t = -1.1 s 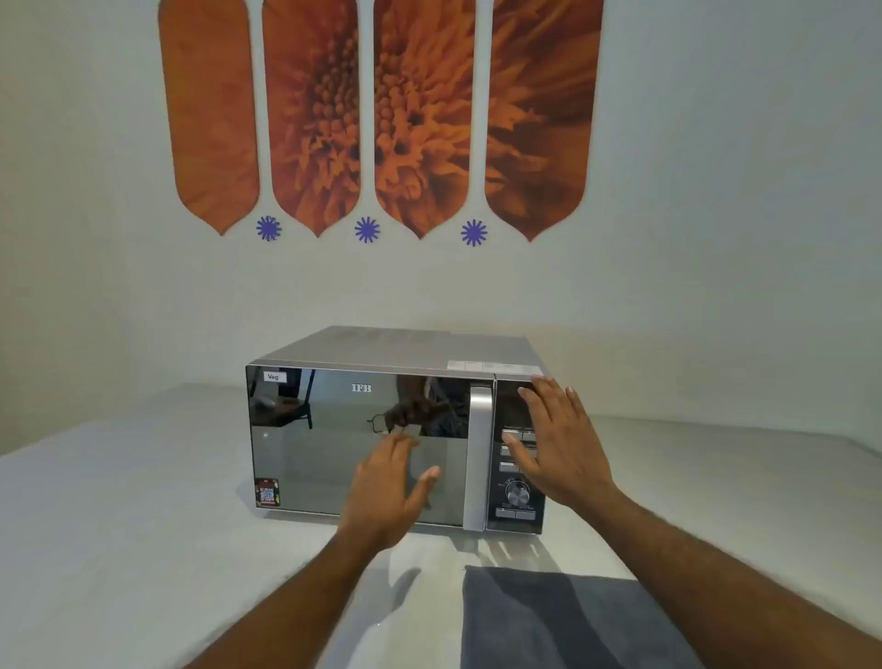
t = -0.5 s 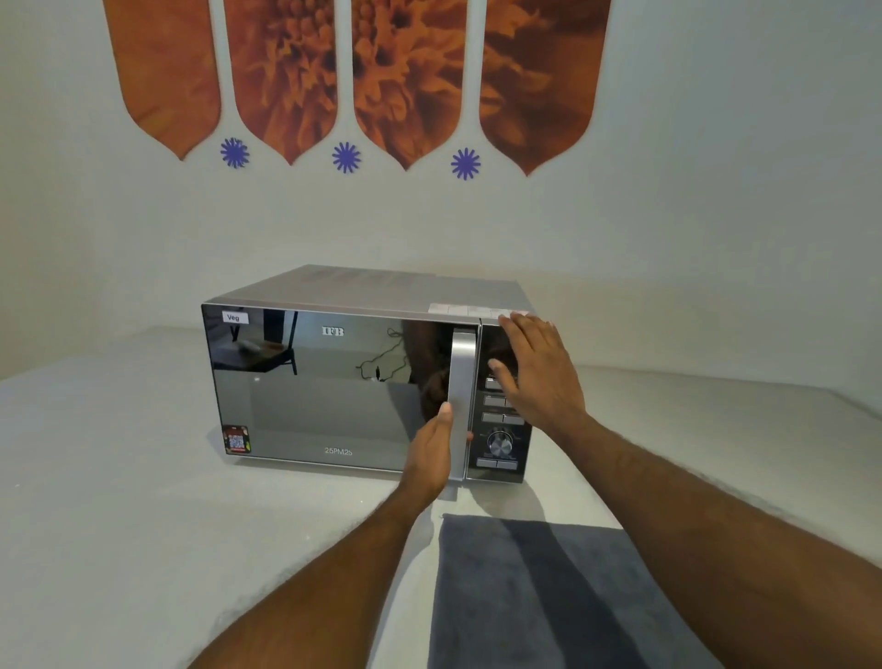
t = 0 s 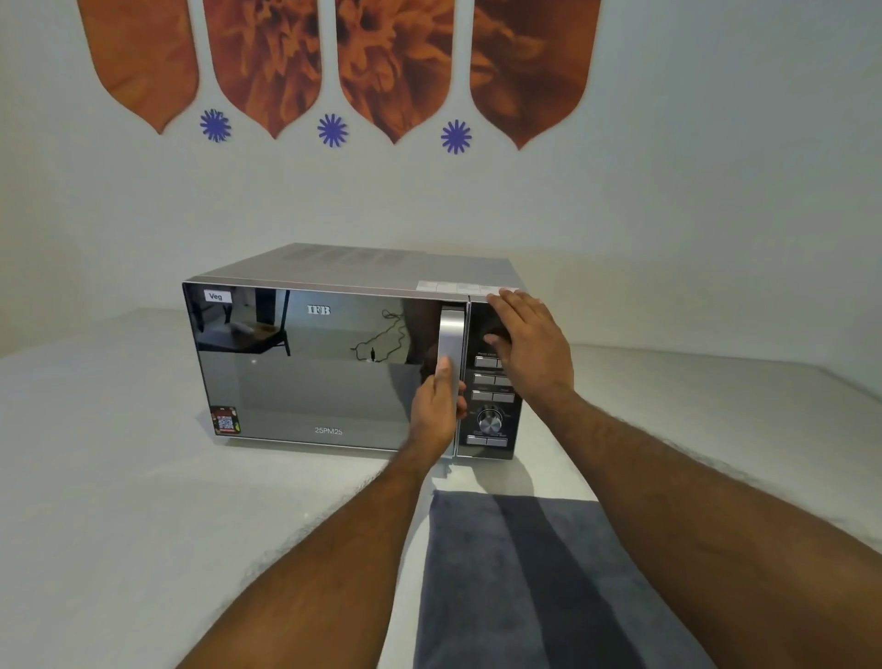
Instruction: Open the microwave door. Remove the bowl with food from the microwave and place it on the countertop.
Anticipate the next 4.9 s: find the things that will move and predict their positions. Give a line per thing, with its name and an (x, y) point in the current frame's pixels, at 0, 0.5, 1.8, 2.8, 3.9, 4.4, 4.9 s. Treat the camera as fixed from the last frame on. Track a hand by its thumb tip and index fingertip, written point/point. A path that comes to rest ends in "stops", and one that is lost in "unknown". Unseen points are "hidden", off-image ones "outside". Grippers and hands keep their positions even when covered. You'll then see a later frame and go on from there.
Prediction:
mirrored microwave door: (327, 368) (315, 389) (143, 484) (130, 463) stops
glass bowl of orange food: hidden hidden (366, 360) (366, 360) (365, 356) (364, 358) (354, 382)
left hand: (445, 358)/(466, 384) (416, 401)/(443, 431) outside (363, 510)/(347, 514) (343, 351)/(322, 346) (347, 361)/(351, 352) (329, 378)/(324, 371)
right hand: (489, 337)/(497, 294) (485, 338)/(497, 292) (380, 474)/(394, 418) (391, 494)/(396, 482) (374, 342)/(394, 340) (379, 349)/(379, 346) (387, 365)/(379, 360)

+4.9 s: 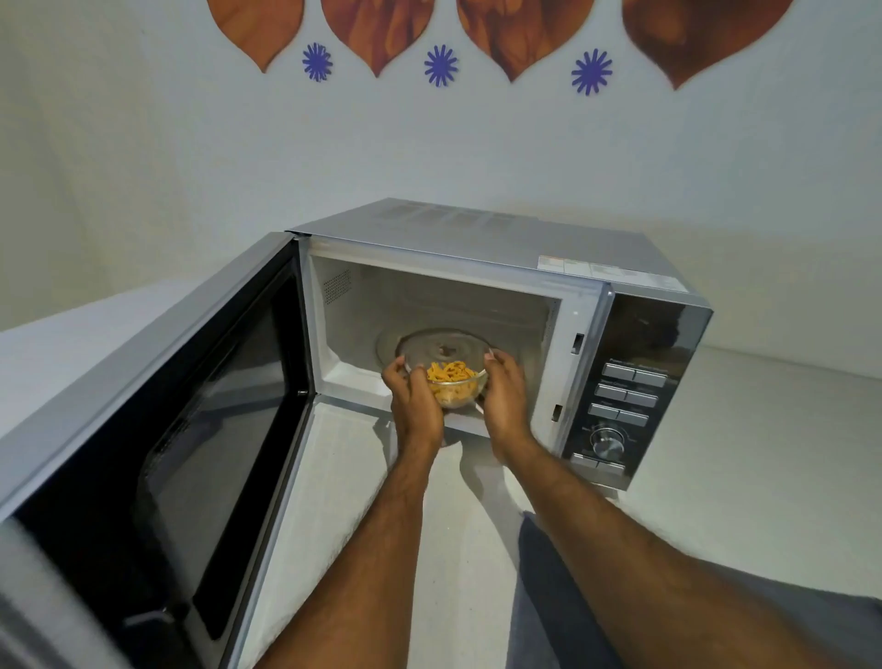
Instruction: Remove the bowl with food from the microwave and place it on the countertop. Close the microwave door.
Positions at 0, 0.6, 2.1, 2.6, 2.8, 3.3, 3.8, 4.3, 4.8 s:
mirrored microwave door: (193, 441) (193, 441) (193, 441) (193, 441) (225, 462) (341, 422) (386, 386) (401, 355) (405, 347)
glass bowl of orange food: (446, 372) (564, 543) outside stops
left hand: (419, 364)/(413, 353) (513, 489)/(535, 480) (495, 662)/(473, 576) outside outside (344, 619)/(310, 491) (513, 452)/(508, 381) (577, 375)/(574, 317) (584, 356)/(576, 304)
right hand: (486, 355)/(477, 349) (608, 509)/(584, 492) (575, 648)/(567, 583) outside/(295, 650) outside/(281, 648) outside/(409, 601) (474, 562)/(498, 502) (535, 457)/(539, 439) (542, 433)/(556, 414)

